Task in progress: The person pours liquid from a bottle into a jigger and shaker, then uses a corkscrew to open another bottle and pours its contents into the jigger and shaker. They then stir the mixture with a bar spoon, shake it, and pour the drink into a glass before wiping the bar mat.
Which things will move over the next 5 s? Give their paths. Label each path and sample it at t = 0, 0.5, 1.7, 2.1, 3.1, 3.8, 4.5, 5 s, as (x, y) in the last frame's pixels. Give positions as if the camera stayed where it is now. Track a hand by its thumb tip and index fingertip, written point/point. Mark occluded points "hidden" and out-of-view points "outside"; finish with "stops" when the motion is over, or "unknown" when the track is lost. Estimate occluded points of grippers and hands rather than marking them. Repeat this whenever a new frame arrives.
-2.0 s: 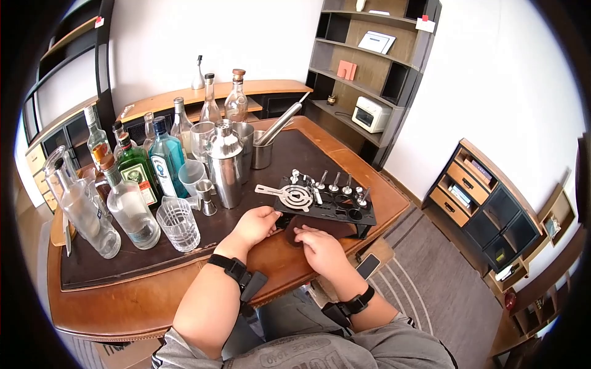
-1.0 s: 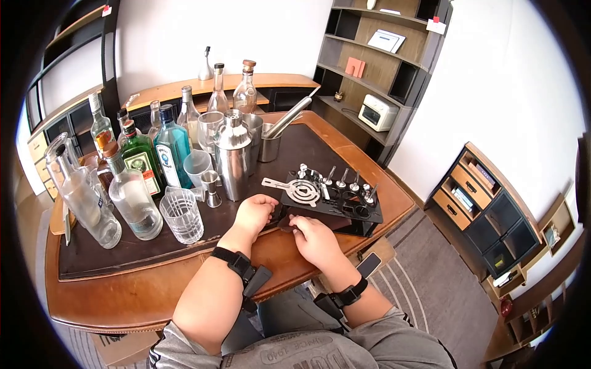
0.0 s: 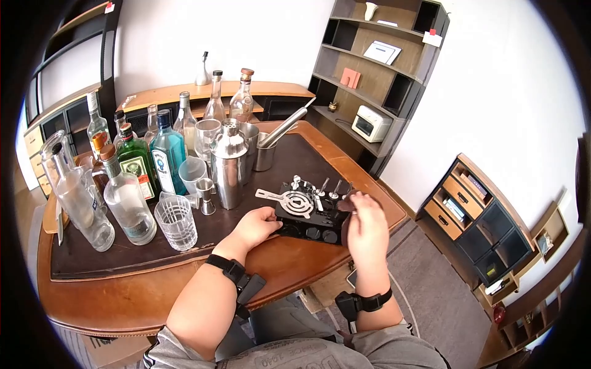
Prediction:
brown wiping cloth: (347, 210) (358, 221) (342, 225) (319, 226) (355, 219) (326, 208) (312, 199) (314, 209)
right hand: (357, 217)/(355, 202) (343, 230)/(344, 219) (332, 237)/(332, 225) (306, 239)/(304, 227) (345, 226)/(346, 215) (321, 215)/(321, 206) (317, 205)/(319, 195) (319, 216)/(323, 212)

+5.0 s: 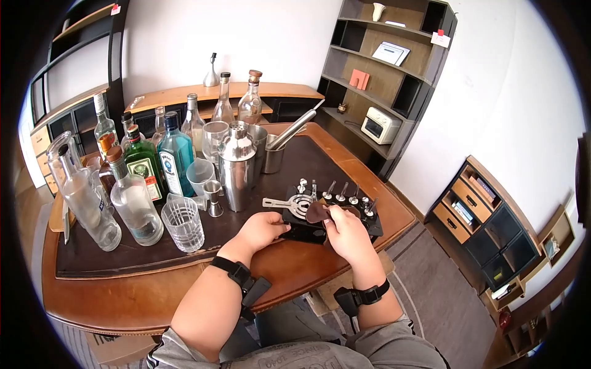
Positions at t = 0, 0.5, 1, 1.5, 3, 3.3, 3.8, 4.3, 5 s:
brown wiping cloth: (322, 213) (332, 219) (354, 210) (390, 229) (367, 227) (367, 227) (396, 229) (362, 221) (371, 226)
right hand: (328, 220)/(331, 216) (332, 229)/(331, 218) (347, 217)/(348, 205) (405, 225)/(404, 218) (373, 242)/(372, 230) (374, 241)/(371, 230) (410, 227)/(409, 216) (362, 230)/(363, 219) (377, 235)/(377, 225)

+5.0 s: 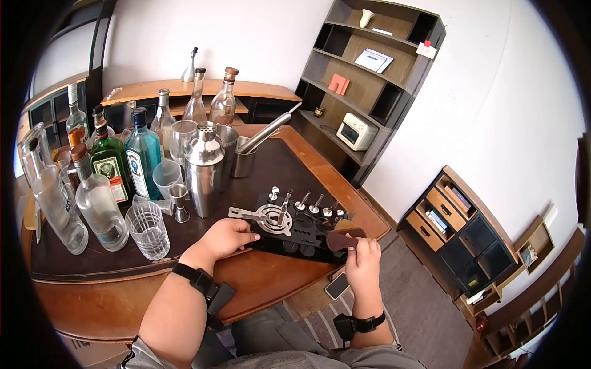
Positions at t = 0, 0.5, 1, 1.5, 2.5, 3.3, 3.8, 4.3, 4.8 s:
brown wiping cloth: (344, 238) (345, 239) (352, 220) (370, 240) (332, 223) (330, 225) (334, 221) (346, 243) (358, 216)
right hand: (350, 248)/(351, 238) (354, 245)/(355, 240) (362, 225)/(359, 218) (390, 233)/(389, 226) (329, 233)/(331, 229) (328, 237)/(331, 232) (329, 231)/(332, 225) (355, 251)/(353, 242) (365, 217)/(361, 205)

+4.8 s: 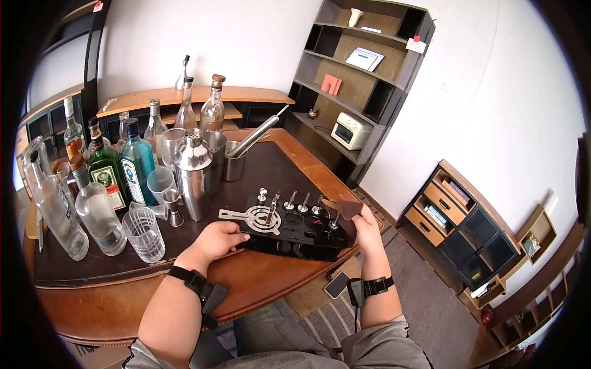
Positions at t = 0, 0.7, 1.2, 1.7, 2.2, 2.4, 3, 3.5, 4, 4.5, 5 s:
brown wiping cloth: (347, 214) (340, 212) (353, 232) (355, 244) (382, 234) (314, 217) (303, 218) (297, 210) (300, 214) (290, 232) (345, 199)
right hand: (355, 215)/(350, 203) (347, 211)/(341, 205) (357, 231)/(354, 227) (368, 238)/(365, 224) (385, 243)/(395, 229) (329, 234)/(327, 217) (300, 229)/(301, 222) (295, 219)/(297, 214) (299, 225)/(300, 219) (301, 241)/(297, 231) (344, 221)/(348, 201)

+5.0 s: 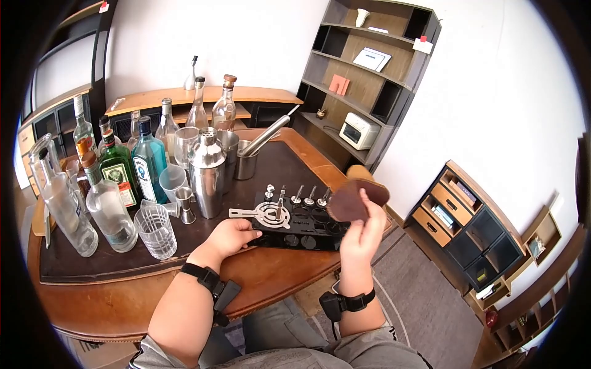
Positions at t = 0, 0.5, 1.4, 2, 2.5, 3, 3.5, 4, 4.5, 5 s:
brown wiping cloth: (356, 196) (314, 200) (312, 198) (306, 226) (373, 211) (308, 211) (316, 226) (322, 203) stops
right hand: (355, 218)/(359, 199) (313, 214)/(315, 209) (310, 209)/(312, 205) (310, 236)/(310, 231) (378, 219)/(387, 206) (304, 224)/(301, 214) (337, 229)/(331, 215) (315, 214)/(315, 203) (318, 213)/(319, 209) (319, 214)/(319, 210)

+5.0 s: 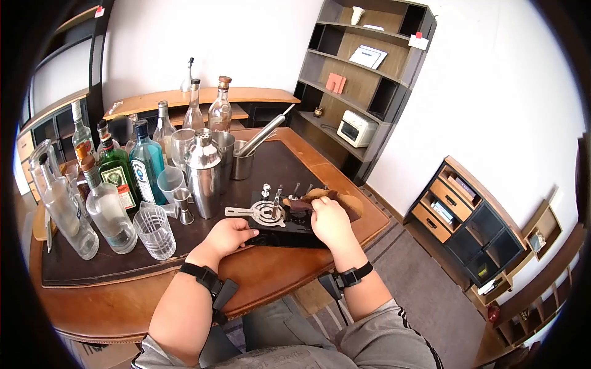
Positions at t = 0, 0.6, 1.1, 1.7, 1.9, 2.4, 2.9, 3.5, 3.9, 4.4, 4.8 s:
brown wiping cloth: (322, 201) (288, 262) (335, 234) (264, 225) (274, 226) (300, 206) (255, 214) (252, 208) (256, 206) (269, 227) (304, 225)
left hand: (257, 233)/(246, 241) (257, 234)/(245, 242) (257, 233)/(246, 241) (255, 230)/(257, 225) (252, 232)/(252, 235) (258, 234)/(250, 241) (251, 233)/(255, 231) (253, 234)/(255, 233) (254, 233)/(254, 233) (253, 236)/(252, 237) (259, 234)/(249, 240)
right hand: (315, 212)/(316, 208) (303, 259)/(294, 251) (353, 236)/(351, 218) (255, 242)/(248, 224) (270, 246)/(263, 230) (302, 218)/(303, 201) (249, 225)/(247, 212) (249, 219)/(252, 212) (254, 219)/(256, 212) (272, 244)/(262, 233) (302, 240)/(299, 228)

